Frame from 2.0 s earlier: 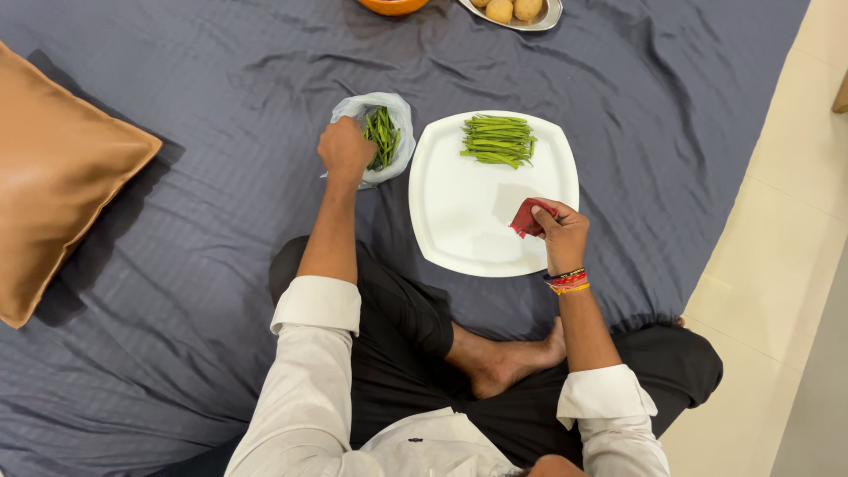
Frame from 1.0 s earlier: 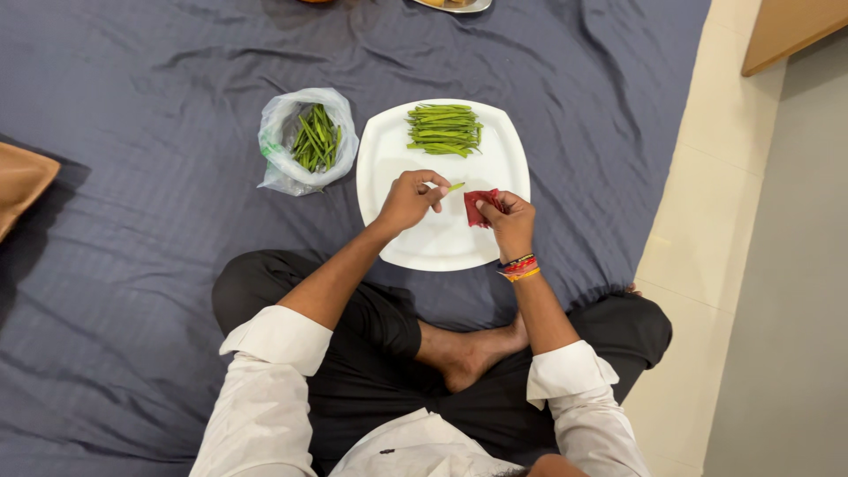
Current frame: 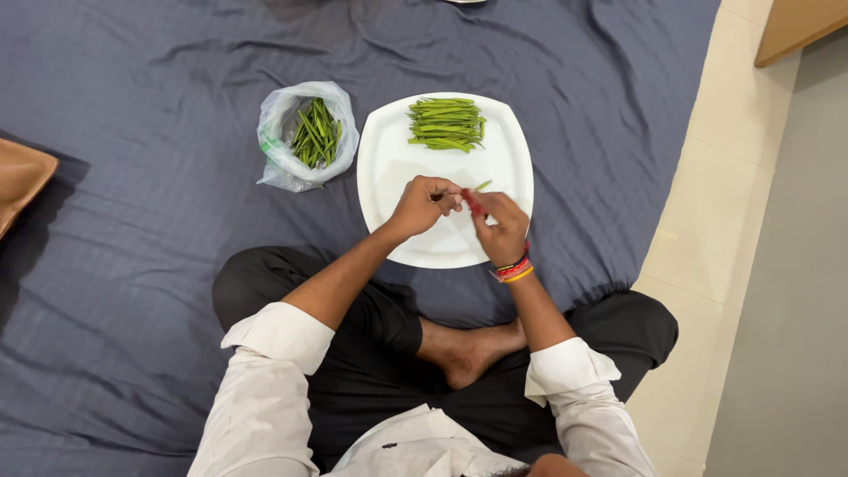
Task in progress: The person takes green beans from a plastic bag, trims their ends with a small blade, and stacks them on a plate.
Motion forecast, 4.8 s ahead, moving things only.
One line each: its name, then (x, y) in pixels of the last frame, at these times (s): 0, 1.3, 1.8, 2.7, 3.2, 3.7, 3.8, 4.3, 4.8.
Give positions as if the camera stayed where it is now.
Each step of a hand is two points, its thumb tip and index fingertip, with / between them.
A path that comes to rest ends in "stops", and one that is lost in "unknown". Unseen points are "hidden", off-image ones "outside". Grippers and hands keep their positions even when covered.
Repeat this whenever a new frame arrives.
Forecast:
small dark red cloth: (472, 203) (504, 200) (485, 202) (486, 206) (487, 208) (494, 219) (472, 221) (461, 227) (482, 213)
left hand: (457, 198)/(464, 196) (457, 197)/(461, 191) (453, 198)/(456, 194) (457, 200)/(457, 184) (458, 200)/(460, 175) (454, 198)/(457, 177) (456, 200)/(460, 179) (460, 198)/(458, 197) (457, 203)/(463, 193)
right hand: (475, 203)/(472, 191) (509, 192)/(505, 187) (488, 205)/(485, 189) (493, 206)/(486, 186) (493, 207)/(485, 190) (491, 215)/(484, 205) (477, 222)/(472, 214) (464, 218)/(457, 212) (487, 215)/(481, 198)

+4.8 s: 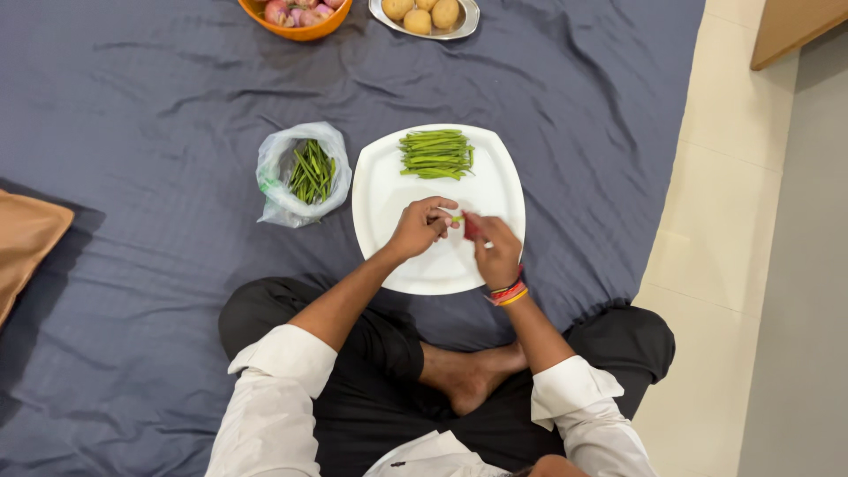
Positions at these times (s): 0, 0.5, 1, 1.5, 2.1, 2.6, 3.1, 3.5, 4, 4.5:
small dark red cloth: (473, 228) (501, 211) (471, 240) (467, 239) (468, 235) (473, 228) (476, 228) (474, 229) (472, 229) (483, 224)
single green bean: (456, 219) (461, 219) (466, 229) (458, 231) (451, 217) (446, 204) (441, 191) (441, 187) (442, 182) (443, 176)
left hand: (450, 219)/(456, 209) (454, 223)/(460, 199) (454, 229)/(457, 197) (450, 224)/(455, 213) (441, 211)/(439, 211) (428, 183)/(429, 175) (429, 190)/(429, 183) (448, 210)/(443, 192) (451, 216)/(444, 184) (467, 221)/(459, 211)
right hand: (478, 230)/(471, 214) (506, 211)/(504, 198) (481, 218)/(459, 222) (472, 231)/(460, 227) (473, 233)/(463, 230) (478, 228)/(470, 224) (479, 227)/(472, 223) (477, 229)/(470, 225) (475, 229)/(468, 225) (483, 222)/(475, 217)

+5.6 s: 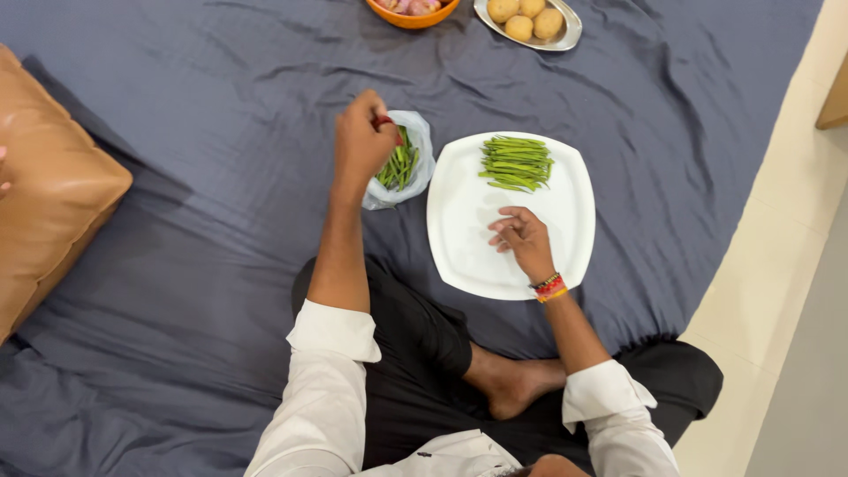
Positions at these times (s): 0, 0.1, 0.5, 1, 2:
small dark red cloth: (384, 122) (360, 114) hidden hidden (395, 149)
plastic bag of green beans: (399, 160) (399, 160) (386, 157) (378, 152) (397, 163)
left hand: (382, 122)/(378, 120) (359, 121)/(358, 116) (367, 148)/(339, 139) (351, 145)/(347, 135) (406, 159)/(403, 158)
right hand: (500, 226)/(500, 212) (478, 216)/(476, 200) (416, 203)/(415, 180) (420, 192)/(409, 173) (410, 160)/(406, 161)

